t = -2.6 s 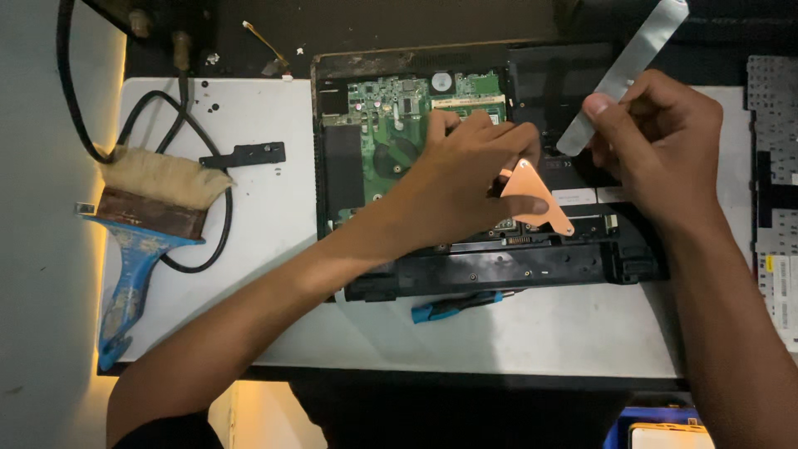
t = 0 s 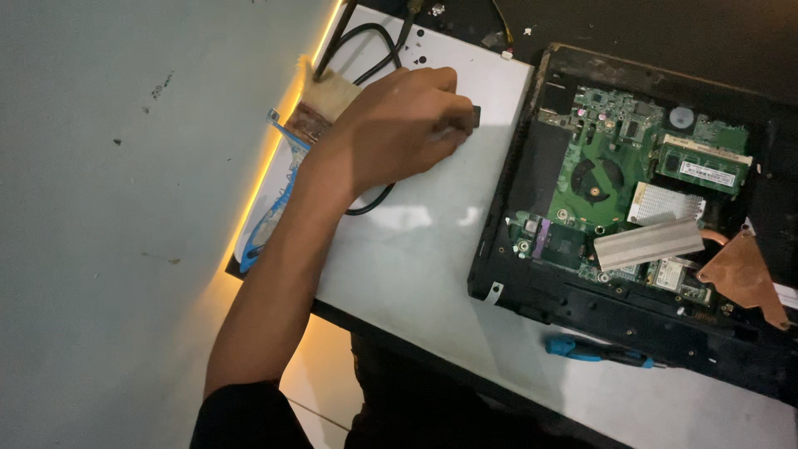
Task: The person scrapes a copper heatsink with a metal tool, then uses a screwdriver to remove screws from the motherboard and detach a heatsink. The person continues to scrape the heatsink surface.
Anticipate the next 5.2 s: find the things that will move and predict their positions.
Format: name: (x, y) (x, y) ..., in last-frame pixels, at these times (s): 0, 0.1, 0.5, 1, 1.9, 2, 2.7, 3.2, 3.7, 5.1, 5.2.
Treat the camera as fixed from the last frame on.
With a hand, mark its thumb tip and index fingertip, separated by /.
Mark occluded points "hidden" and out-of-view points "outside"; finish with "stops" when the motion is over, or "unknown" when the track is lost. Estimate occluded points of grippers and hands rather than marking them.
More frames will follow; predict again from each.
copper heatsink with silver fins: (717, 249) (717, 249) (717, 249) (717, 249) (717, 249) (717, 249) (717, 249) (717, 249) (751, 271) (749, 260) (749, 259)
left hand: (455, 126)/(455, 140) (446, 126)/(455, 139) (453, 130)/(448, 147) (538, 142)/(527, 141) (660, 222)/(669, 213) (665, 227)/(676, 215) (693, 273)/(735, 249) (680, 191)/(724, 170) (629, 148)/(651, 152) (603, 156)/(629, 170) (603, 155)/(628, 169)

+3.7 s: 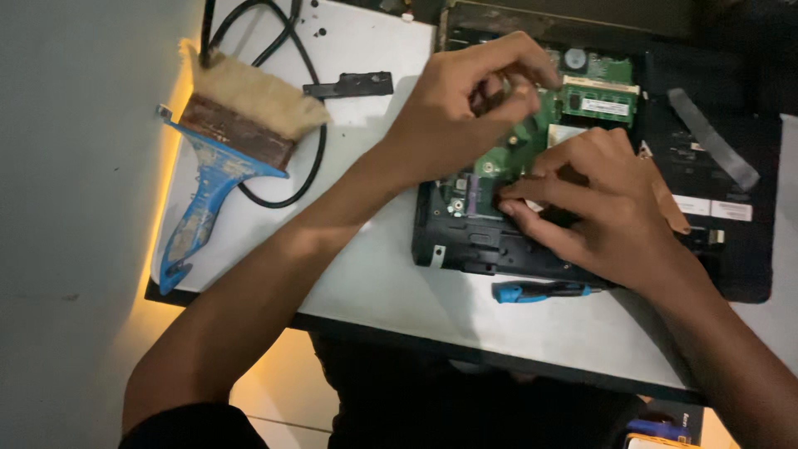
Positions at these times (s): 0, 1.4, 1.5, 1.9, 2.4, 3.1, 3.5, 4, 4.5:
copper heatsink with silver fins: (658, 193) (655, 184) (655, 183) (656, 183) (657, 183) (587, 173) (617, 166) stops
left hand: (534, 91)/(554, 92) (512, 103)/(537, 113) (511, 103)/(536, 112) (514, 105)/(536, 113) (515, 105)/(536, 114) (519, 141)/(510, 158) (486, 196)/(483, 201) (497, 167)/(494, 173) (487, 197)/(484, 208)
right hand: (507, 205)/(503, 191) (522, 207)/(499, 182) (523, 205)/(499, 181) (520, 204)/(505, 199) (521, 205)/(506, 194) (582, 189)/(591, 151) (642, 170)/(656, 126) (655, 167)/(669, 117) (648, 164)/(663, 115)

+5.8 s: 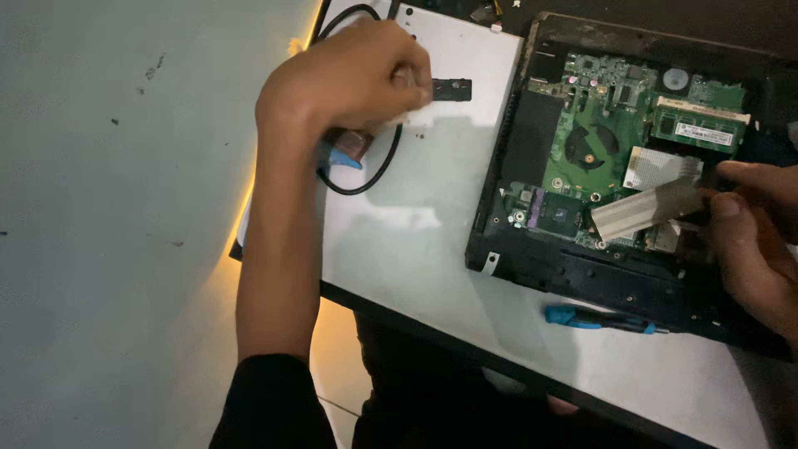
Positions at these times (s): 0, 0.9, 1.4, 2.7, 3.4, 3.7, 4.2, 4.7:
left hand: (407, 93)/(413, 116) (470, 95)/(452, 84) (432, 112)/(419, 127) (419, 155)/(409, 135) (410, 120)/(422, 135) (429, 135)/(425, 131) (428, 117)/(437, 136) (423, 116)/(438, 128)
right hand: (719, 209)/(728, 165) (718, 207)/(719, 167) (713, 207)/(716, 167) (711, 212)/(710, 171) (716, 209)/(708, 173) (714, 212)/(707, 174) (753, 202)/(730, 183) (746, 187)/(756, 147)

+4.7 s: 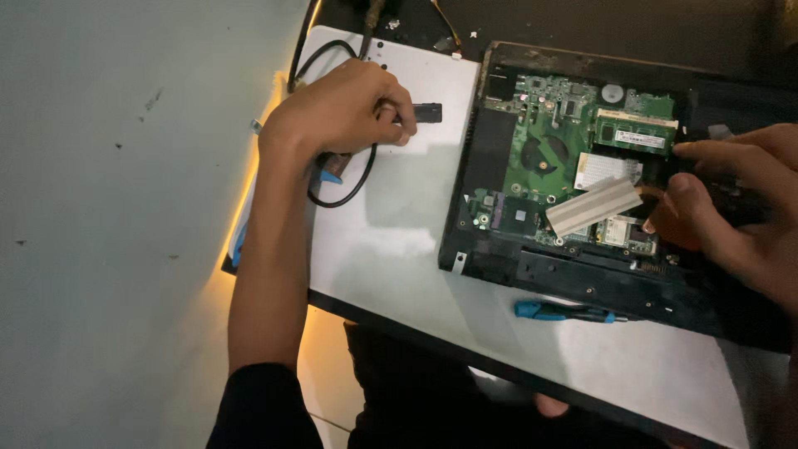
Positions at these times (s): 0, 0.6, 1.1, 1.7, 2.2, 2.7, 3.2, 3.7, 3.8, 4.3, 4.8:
copper heatsink with silver fins: (651, 195) (646, 190) (643, 201) (714, 154) outside outside outside stops
blue and black screwdriver: (569, 312) (569, 312) (569, 312) (569, 312) (569, 312) (569, 312) (569, 312) (569, 312) (569, 312) (524, 304) (761, 160)
flat black plastic bracket: (421, 114) (417, 110) (412, 113) (422, 82) hidden hidden hidden (410, 82) stops
left hand: (391, 133)/(405, 143) (419, 115)/(386, 113) (402, 114)/(403, 111) (415, 64)/(407, 70) (447, 93)/(418, 96) (460, 90)/(457, 88) (471, 78)/(456, 79) (525, 101)/(503, 117) (535, 117)/(502, 120) (543, 107)/(511, 115) (549, 127)/(614, 135)
right hand: (680, 184)/(686, 149) (665, 204)/(673, 156) (636, 235)/(644, 178) (716, 172)/(744, 129) outside outside outside (772, 214)/outside (738, 186)/(771, 139) (528, 319)/(543, 294) (776, 160)/(738, 149)

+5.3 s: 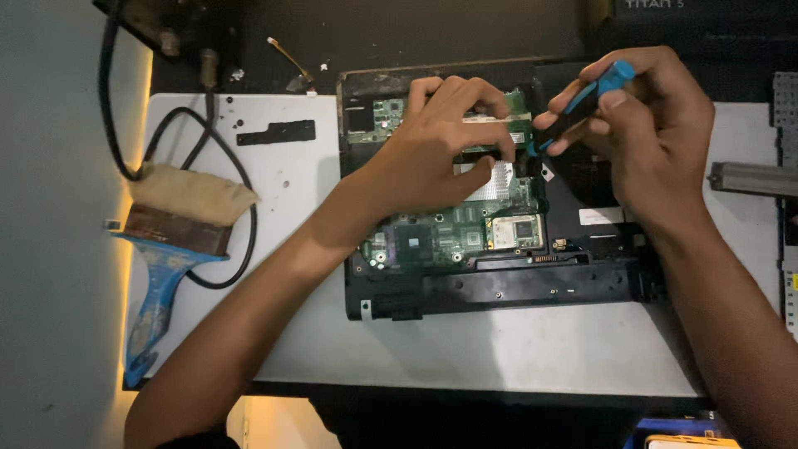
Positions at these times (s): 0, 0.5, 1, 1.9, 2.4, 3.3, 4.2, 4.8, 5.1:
blue and black screwdriver: (577, 110) (573, 117) (542, 116) (540, 121) (547, 119) (564, 121) (560, 129) hidden hidden
left hand: (490, 156)/(507, 165) (491, 159)/(508, 168) (491, 176)/(506, 168) (498, 170)/(508, 155) (499, 160)/(496, 167) (511, 208)/(502, 151) (508, 203)/(491, 160) (507, 208)/(487, 163) (512, 210)/(489, 162)
right hand: (608, 88)/(593, 76) (601, 98)/(591, 84) (518, 122)/(600, 123) (526, 133)/(565, 103) (538, 136)/(567, 125) (529, 123)/(562, 111) (523, 138)/(587, 142) (530, 162)/(601, 158) (531, 158)/(583, 150)

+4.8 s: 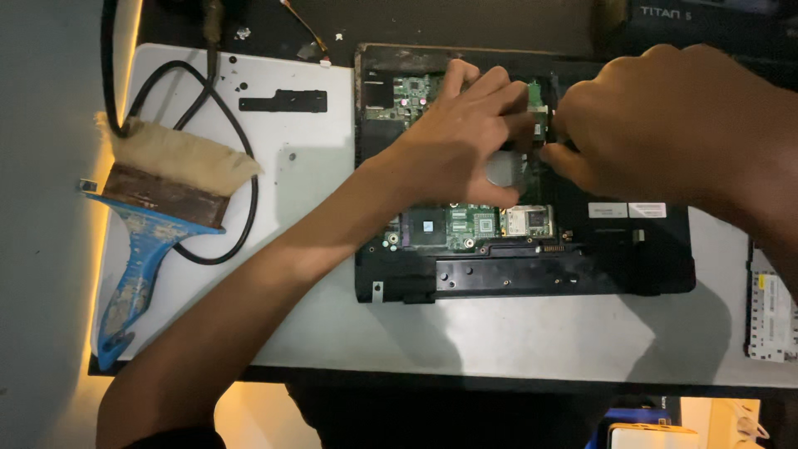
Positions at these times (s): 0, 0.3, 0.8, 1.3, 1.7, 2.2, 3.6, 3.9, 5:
right hand: (552, 151)/(621, 151) (554, 146)/(602, 143) (568, 139)/(524, 126) (550, 140)/(601, 151) (563, 151)/(542, 157) (550, 144)/(587, 157) (540, 142)/(566, 160) (547, 159)/(542, 143) (559, 141)/(577, 163)

